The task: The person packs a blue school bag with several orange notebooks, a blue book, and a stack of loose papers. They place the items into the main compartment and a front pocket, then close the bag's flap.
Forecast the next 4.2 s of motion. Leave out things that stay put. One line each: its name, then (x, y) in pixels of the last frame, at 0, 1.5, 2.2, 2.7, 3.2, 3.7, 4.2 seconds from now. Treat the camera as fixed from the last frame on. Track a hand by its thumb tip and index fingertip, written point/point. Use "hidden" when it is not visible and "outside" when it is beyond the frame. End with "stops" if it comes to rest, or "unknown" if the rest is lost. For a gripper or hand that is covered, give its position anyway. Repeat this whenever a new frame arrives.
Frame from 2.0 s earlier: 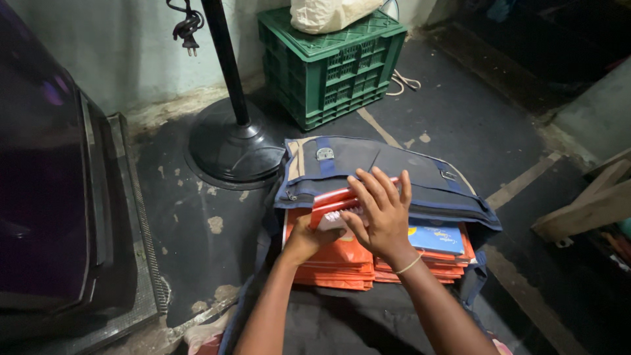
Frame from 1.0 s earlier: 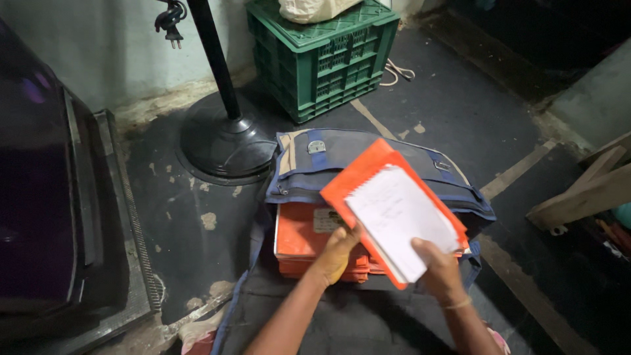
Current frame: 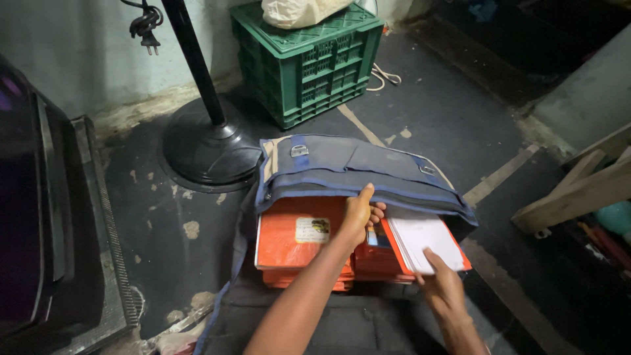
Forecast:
blue school bag: (362, 190) (367, 189) (375, 177) (368, 148) (376, 112) (388, 138) (385, 152)
orange notebooks with white spiral notepad: (424, 240) (417, 228) (404, 235) stops
left hand: (371, 185)/(381, 206) (365, 200)/(371, 221) (353, 148)/(346, 157) (373, 205)/(381, 194) (362, 231)/(369, 209) (366, 228)/(367, 217) (374, 238)/(365, 213)
right hand: (429, 252)/(428, 247) (376, 232)/(384, 216) (414, 157)/(415, 160) (367, 143)/(374, 151) (378, 140)/(384, 151) (382, 152)/(385, 152) (377, 163)/(387, 150)

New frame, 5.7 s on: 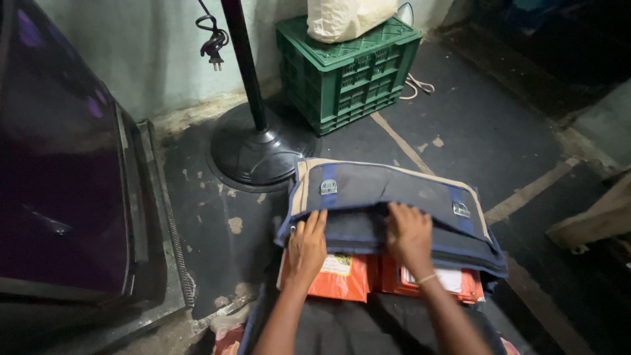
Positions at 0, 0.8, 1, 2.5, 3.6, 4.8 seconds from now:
metal ruler: hidden hidden hidden (352, 195) (389, 221) (389, 221)
crumpled brown paper: hidden hidden hidden hidden (365, 196) (360, 208)
left hand: (324, 231)/(324, 212) (345, 195)/(367, 173) (346, 195)/(364, 175) (339, 192)/(356, 178) (352, 198)/(350, 192) (374, 226)/(379, 209)
right hand: (388, 221)/(392, 202) (390, 226)/(398, 181) (384, 217)/(391, 192) (371, 196)/(366, 186) (412, 226)/(412, 210) (449, 222)/(442, 212)

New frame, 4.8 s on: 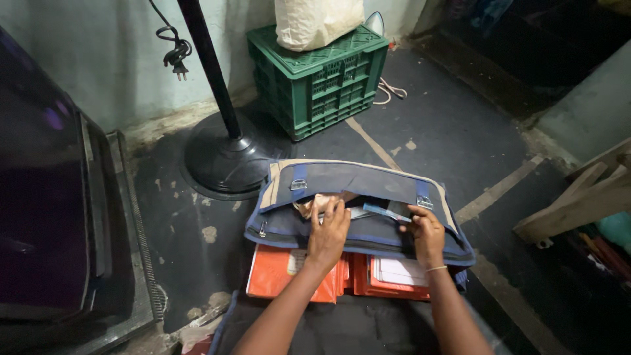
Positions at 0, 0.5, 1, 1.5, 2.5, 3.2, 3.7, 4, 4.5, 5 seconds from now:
blue pen: (386, 213) (400, 260) (382, 233) (372, 215) hidden hidden hidden hidden hidden hidden
crumpled brown paper: (318, 205) (322, 208) (322, 208) (322, 208) (316, 207) (314, 193) (310, 194) hidden hidden hidden
left hand: (343, 225)/(346, 208) (400, 269)/(384, 255) (373, 245)/(368, 239) (355, 220)/(353, 214) (354, 214)/(360, 206) (362, 194)/(360, 198) (364, 206)/(356, 194) (350, 201)/(340, 189) (343, 202)/(338, 192) (334, 191)/(328, 177)
right hand: (418, 219)/(411, 209) (410, 211)/(408, 207) (432, 210)/(411, 210) (426, 210)/(410, 211) (416, 216)/(427, 202) (424, 200)/(422, 192) (388, 206)/(391, 187) (369, 196)/(366, 183) (363, 208)/(360, 193) (361, 209)/(356, 196)

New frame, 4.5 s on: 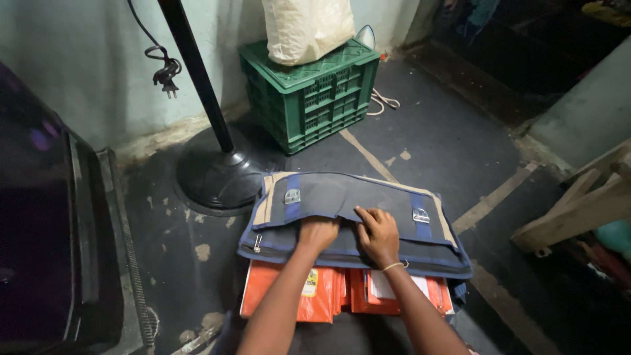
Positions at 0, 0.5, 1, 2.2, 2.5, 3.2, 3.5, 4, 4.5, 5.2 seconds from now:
left hand: (340, 217)/(335, 206) (331, 206)/(325, 191) (276, 236)/(276, 234) (249, 240)/(247, 235) (251, 241)/(245, 235) (248, 241)/(243, 232) (249, 241)/(245, 234) (288, 246)/(278, 234) (355, 252)/(353, 241) (319, 210)/(331, 206)
right hand: (360, 224)/(357, 209) (359, 225)/(353, 211) (355, 227)/(354, 212) (256, 252)/(259, 243) (257, 254)/(271, 247) (279, 253)/(286, 255) (357, 256)/(365, 259) (464, 270)/(467, 280) (403, 268)/(396, 253) (370, 252)/(385, 226)

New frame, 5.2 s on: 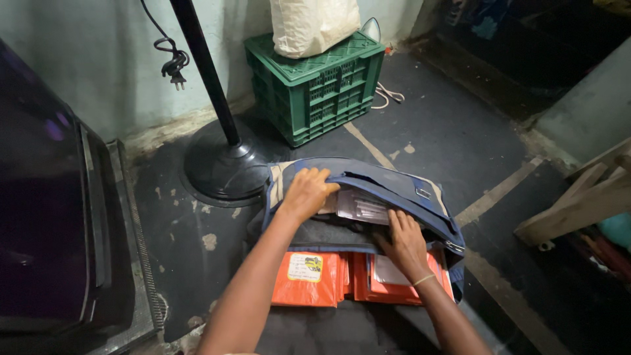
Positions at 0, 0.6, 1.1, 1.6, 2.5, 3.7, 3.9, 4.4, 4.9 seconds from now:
stack of loose papers with orange cover: (360, 207) (360, 204) (363, 242) (355, 258) (315, 202) (304, 248) stops
left hand: (326, 192)/(338, 188) (325, 196)/(340, 189) (329, 195)/(342, 191) (328, 198)/(342, 194) (261, 231)/(272, 214) (287, 248)/(268, 238) (277, 231)/(268, 233) (274, 227)/(269, 229) (277, 227)/(275, 226)
right hand: (375, 233)/(389, 208) (386, 214)/(390, 199) (381, 260)/(364, 241) (366, 286)/(349, 268) (343, 228)/(340, 203) (337, 234)/(344, 212) (333, 238)/(342, 222) (329, 241)/(340, 226) (337, 235)/(340, 223)

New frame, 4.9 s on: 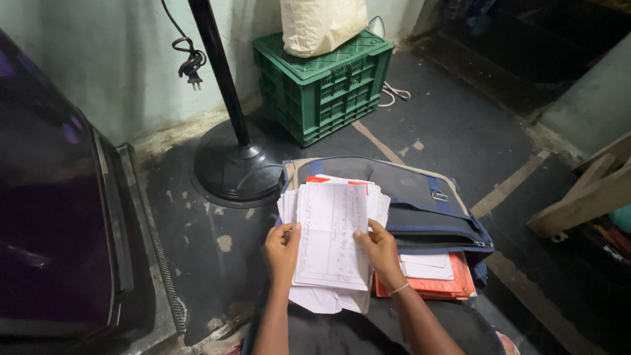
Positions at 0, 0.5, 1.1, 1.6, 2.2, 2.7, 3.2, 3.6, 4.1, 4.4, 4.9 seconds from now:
stack of loose papers with orange cover: (347, 242) (347, 242) (351, 240) (354, 242) (362, 246) (391, 239) (393, 233) (393, 233) (393, 233) (393, 233) (387, 236)
bundle of handwritten sheets: (330, 235) (317, 240) (306, 240) (308, 241) (305, 236) (330, 245) (323, 251) (323, 253) (316, 259) (317, 258) (322, 258)
printed paper sheet: hidden hidden (345, 224) (347, 226) (358, 239) (390, 238) (378, 235) (382, 220) (329, 252) stops
left hand: (297, 227)/(294, 226) (289, 230)/(295, 226) (280, 234)/(283, 227) (283, 236)/(283, 228) (275, 234)/(279, 229) (304, 238)/(308, 232) (298, 243)/(301, 239) (293, 244)/(298, 238) (287, 238)/(301, 233) (310, 252)/(309, 241) (312, 252)/(310, 242)
right hand: (356, 233)/(357, 221) (359, 230)/(353, 226) (345, 245)/(363, 224) (348, 246)/(384, 221) (377, 238)/(391, 215) (404, 234)/(419, 215) (369, 258)/(389, 234) (402, 215)/(412, 212) (355, 266)/(349, 261) (368, 261)/(352, 250) (394, 242)/(407, 224)

